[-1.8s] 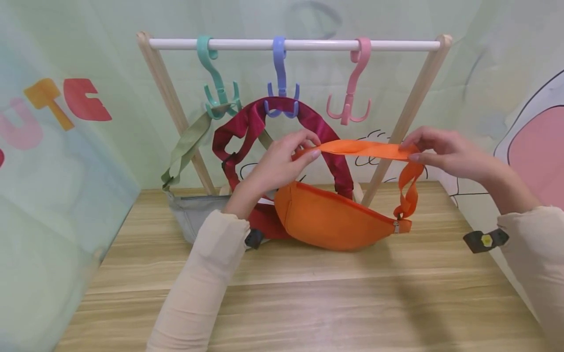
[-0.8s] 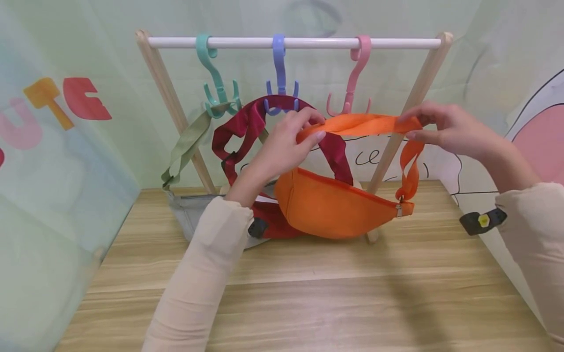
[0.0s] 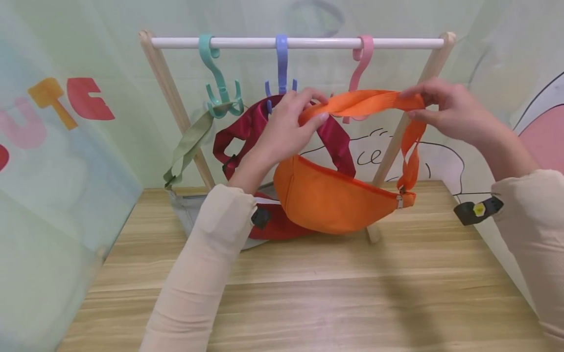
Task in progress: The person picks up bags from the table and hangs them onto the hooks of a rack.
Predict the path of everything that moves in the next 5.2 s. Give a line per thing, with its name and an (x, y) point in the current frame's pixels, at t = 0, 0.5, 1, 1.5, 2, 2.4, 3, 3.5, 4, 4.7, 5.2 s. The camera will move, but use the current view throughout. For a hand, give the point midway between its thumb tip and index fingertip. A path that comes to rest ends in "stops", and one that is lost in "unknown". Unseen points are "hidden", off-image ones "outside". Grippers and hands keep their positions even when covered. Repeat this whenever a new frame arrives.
left hand: (316, 112) (315, 103) (313, 100) (313, 100) (314, 105) (313, 111) (312, 113) (314, 114) (315, 114) (314, 121) (314, 122)
right hand: (391, 108) (385, 98) (379, 96) (377, 99) (373, 102) (375, 109) (378, 116) (378, 115) stops

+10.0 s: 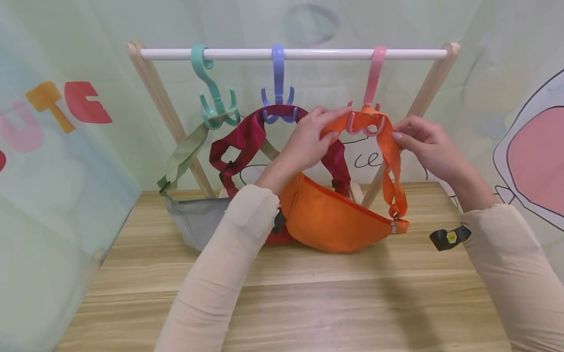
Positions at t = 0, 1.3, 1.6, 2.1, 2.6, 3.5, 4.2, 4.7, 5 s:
left hand: (334, 123) (329, 133) (330, 134) (327, 134) stops
right hand: (378, 138) (381, 144) (383, 138) (383, 135) (382, 132) (377, 124) stops

